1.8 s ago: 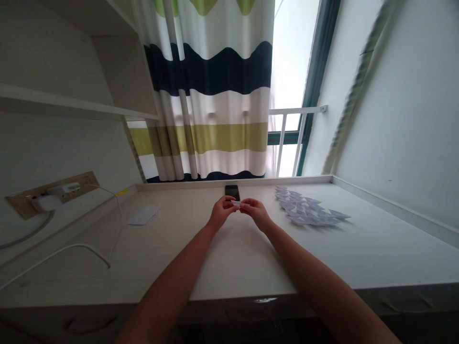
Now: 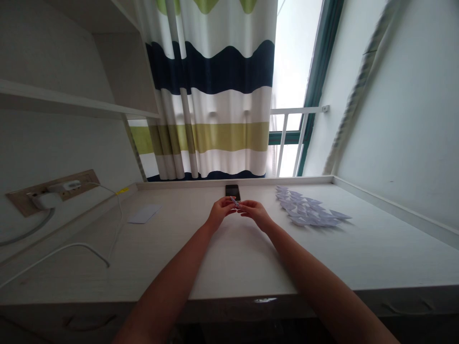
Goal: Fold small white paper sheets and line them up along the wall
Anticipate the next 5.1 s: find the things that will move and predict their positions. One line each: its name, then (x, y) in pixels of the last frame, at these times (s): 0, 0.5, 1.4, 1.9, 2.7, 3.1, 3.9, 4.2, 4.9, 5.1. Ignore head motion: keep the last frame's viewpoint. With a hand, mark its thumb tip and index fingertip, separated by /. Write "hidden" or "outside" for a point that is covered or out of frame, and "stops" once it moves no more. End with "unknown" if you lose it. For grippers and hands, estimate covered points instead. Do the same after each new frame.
folded white paper piece: (236, 204) (237, 206) (238, 206) (238, 206) (237, 207) (238, 208) (237, 208) (237, 208) (241, 202) (248, 195)
left hand: (237, 204)/(236, 199) (239, 206)/(239, 201) (239, 205)/(241, 201) (237, 206)/(240, 201) (237, 206)/(240, 201) (238, 208)/(241, 203) (236, 209)/(241, 202) (237, 209)/(241, 203) (241, 193)/(242, 195) (248, 186)/(249, 188)
right hand: (239, 206)/(238, 206) (238, 209)/(239, 207) (238, 209)/(240, 208) (241, 207)/(242, 206) (240, 207)/(242, 207) (240, 206)/(241, 208) (240, 205)/(240, 207) (240, 207)/(239, 206) (245, 194)/(246, 197) (255, 191)/(257, 191)

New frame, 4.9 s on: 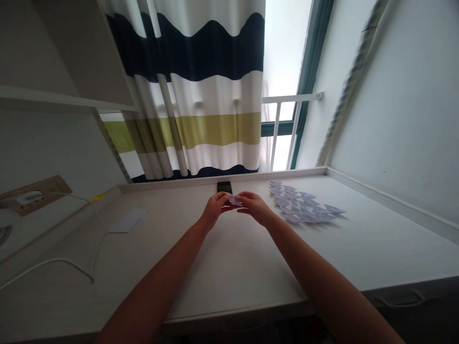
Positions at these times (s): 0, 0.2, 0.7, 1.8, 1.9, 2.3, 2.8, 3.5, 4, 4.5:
folded white paper piece: (234, 201) (242, 192) (284, 177) (290, 185) (290, 186) (280, 184) stops
small white paper sheet: (128, 221) (128, 221) (128, 221) (128, 221) (128, 221) (128, 221) (128, 221) (128, 221) (137, 214) (138, 213)
left hand: (231, 195)/(233, 197) (239, 186)/(240, 188) (284, 172)/(280, 174) (289, 179)/(286, 181) (288, 179)/(286, 181) (282, 173)/(282, 174) (204, 185)/(207, 186) (137, 222)/(137, 219) stops
right hand: (235, 196)/(237, 199) (247, 193)/(248, 191) (290, 176)/(293, 174) (296, 185)/(294, 184) (297, 185)/(293, 185) (295, 177)/(293, 177) (212, 186)/(210, 187) (163, 219)/(159, 219) stops

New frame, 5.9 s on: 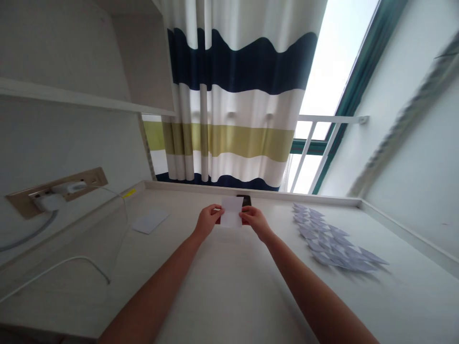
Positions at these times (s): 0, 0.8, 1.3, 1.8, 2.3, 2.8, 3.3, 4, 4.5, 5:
small white paper sheet: (232, 211) (253, 241) (255, 240) (255, 240) (255, 239) (255, 239) (254, 237) (250, 233) (249, 231) (255, 240)
left hand: (227, 210)/(223, 210) (247, 236)/(247, 227) (254, 237)/(250, 225) (254, 237)/(253, 233) (253, 237)/(253, 232) (252, 235)/(253, 232) (251, 233)/(249, 229) (248, 230)/(247, 227) (246, 228)/(245, 225) (252, 236)/(252, 233)
right hand: (238, 214)/(240, 213) (262, 231)/(257, 233) (257, 236)/(258, 233) (258, 238)/(262, 234) (257, 237)/(261, 233) (257, 237)/(259, 234) (258, 234)/(259, 234) (254, 238)/(257, 240) (254, 240)/(256, 241) (261, 233)/(261, 232)

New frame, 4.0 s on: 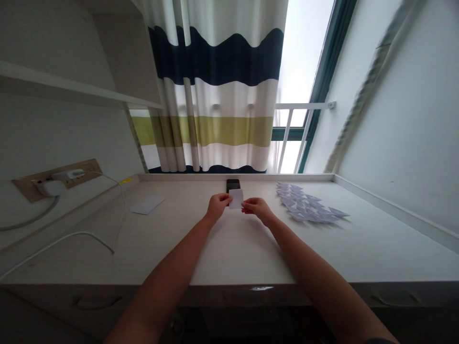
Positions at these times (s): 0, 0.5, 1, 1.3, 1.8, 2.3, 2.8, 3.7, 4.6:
small white paper sheet: (235, 199) (234, 197) (239, 203) (240, 204) (239, 203) (240, 201) (239, 203) (237, 207) (239, 209)
left hand: (234, 198)/(233, 197) (233, 197)/(232, 196) (238, 202)/(238, 201) (238, 203)/(239, 201) (237, 202)/(237, 201) (236, 198)/(238, 195) (237, 202)/(235, 201) (240, 204)/(238, 204) (240, 204)/(239, 206)
right hand: (240, 204)/(242, 205) (239, 205)/(241, 206) (245, 198)/(245, 199) (246, 197)/(248, 199) (244, 199)/(245, 199) (245, 199)/(243, 198) (242, 202)/(240, 197) stops

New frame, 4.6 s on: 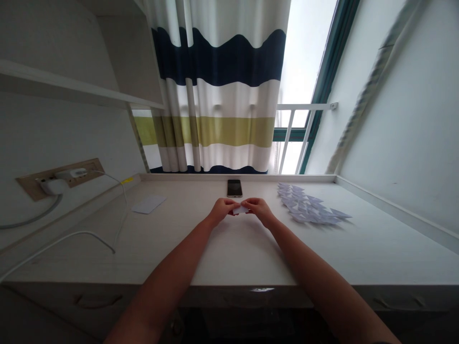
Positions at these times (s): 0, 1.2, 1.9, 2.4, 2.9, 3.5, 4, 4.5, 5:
small white paper sheet: (241, 209) (243, 208) (242, 203) (240, 202) (238, 214) (238, 210) (232, 209) (231, 207) (235, 203)
left hand: (242, 204)/(241, 206) (241, 208)/(242, 203) (244, 205)/(240, 202) (239, 199)/(239, 200) (240, 205)/(239, 204) (236, 202)/(235, 205) (234, 200)/(233, 201) (235, 199)/(233, 201) (240, 203)/(237, 198)

